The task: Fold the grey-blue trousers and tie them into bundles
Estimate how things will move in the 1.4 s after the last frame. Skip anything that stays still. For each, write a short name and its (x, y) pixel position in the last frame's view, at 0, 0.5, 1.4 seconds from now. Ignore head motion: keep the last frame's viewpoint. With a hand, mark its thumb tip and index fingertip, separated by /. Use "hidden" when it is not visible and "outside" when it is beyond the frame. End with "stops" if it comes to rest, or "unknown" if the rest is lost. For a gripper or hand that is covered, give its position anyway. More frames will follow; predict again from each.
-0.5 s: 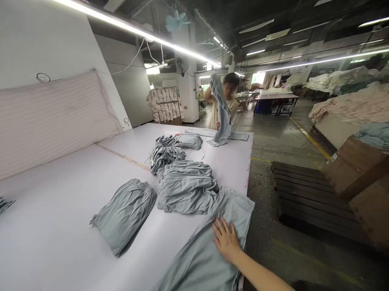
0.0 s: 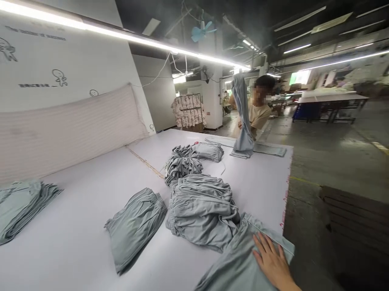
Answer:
pile of folded grey-blue trousers: (202, 210) (205, 204) (204, 194)
right hand: (255, 252)/(253, 239) (226, 216)/(227, 202) (229, 202)/(231, 197)

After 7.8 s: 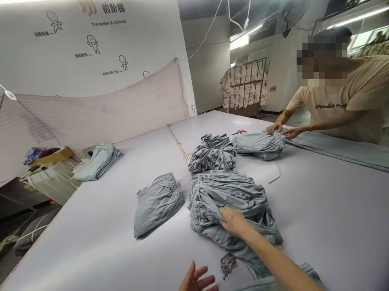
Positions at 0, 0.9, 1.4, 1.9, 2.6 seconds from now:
grey-blue trousers: (225, 226) (226, 261) (230, 269) (233, 273) outside
right hand: (223, 221)/(221, 215) (213, 261)/(208, 250) (213, 187)/(209, 180) (213, 254)/(211, 241) outside

